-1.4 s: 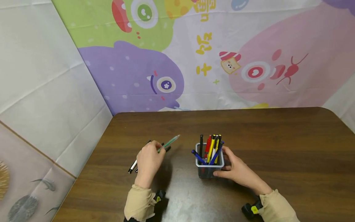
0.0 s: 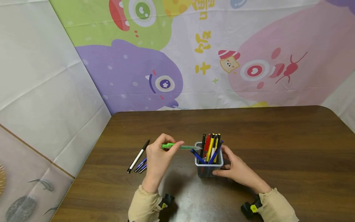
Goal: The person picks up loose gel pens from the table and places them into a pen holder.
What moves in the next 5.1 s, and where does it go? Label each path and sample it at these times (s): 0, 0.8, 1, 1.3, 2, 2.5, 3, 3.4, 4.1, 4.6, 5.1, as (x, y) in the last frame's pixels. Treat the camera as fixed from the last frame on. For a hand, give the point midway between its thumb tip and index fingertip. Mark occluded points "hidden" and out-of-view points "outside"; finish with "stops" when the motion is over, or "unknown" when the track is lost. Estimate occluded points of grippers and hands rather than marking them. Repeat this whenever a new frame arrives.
green gel pen: (182, 147) (187, 146) (191, 148) (196, 152) (200, 160) stops
blue gel pen with black grip: (143, 169) (143, 169) (143, 169) (143, 169) (143, 169) (143, 169) (143, 169) (159, 153) (156, 157) (156, 147) (154, 135)
left hand: (177, 142) (180, 135) (181, 134) (187, 140) (193, 150) (188, 146) (162, 148) (154, 156) (148, 157) (153, 145) (152, 134)

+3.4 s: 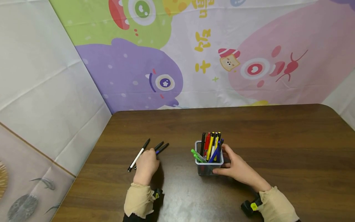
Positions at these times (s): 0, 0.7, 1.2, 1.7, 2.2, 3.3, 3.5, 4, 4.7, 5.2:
blue gel pen with black grip: (159, 152) (156, 156) (156, 146) (154, 134) (167, 138) (199, 152) (202, 154) (205, 157) stops
left hand: (154, 155) (149, 156) (153, 143) (152, 133) (165, 132) (195, 143) (199, 146) (202, 152) (192, 145) (155, 144)

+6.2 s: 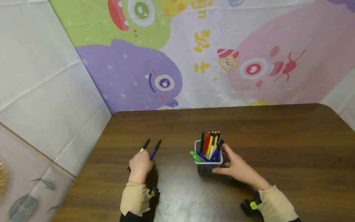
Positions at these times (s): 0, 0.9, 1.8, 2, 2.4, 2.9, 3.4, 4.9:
blue gel pen with black grip: (153, 154) (156, 140) (193, 150) (198, 151) (205, 155) (207, 157) (209, 160) (209, 160)
left hand: (147, 157) (156, 138) (187, 140) (190, 142) (201, 149) (202, 150) (200, 147) (139, 153)

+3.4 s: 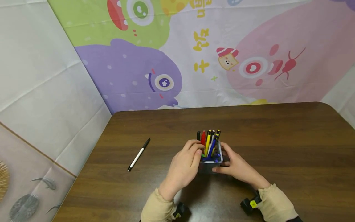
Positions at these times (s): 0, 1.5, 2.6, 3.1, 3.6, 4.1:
white gel pen with black grip: (139, 155) (140, 152) (139, 144) (156, 135) (171, 138) hidden
left hand: (200, 146) (139, 153) (135, 141) (145, 129) (159, 126) unknown

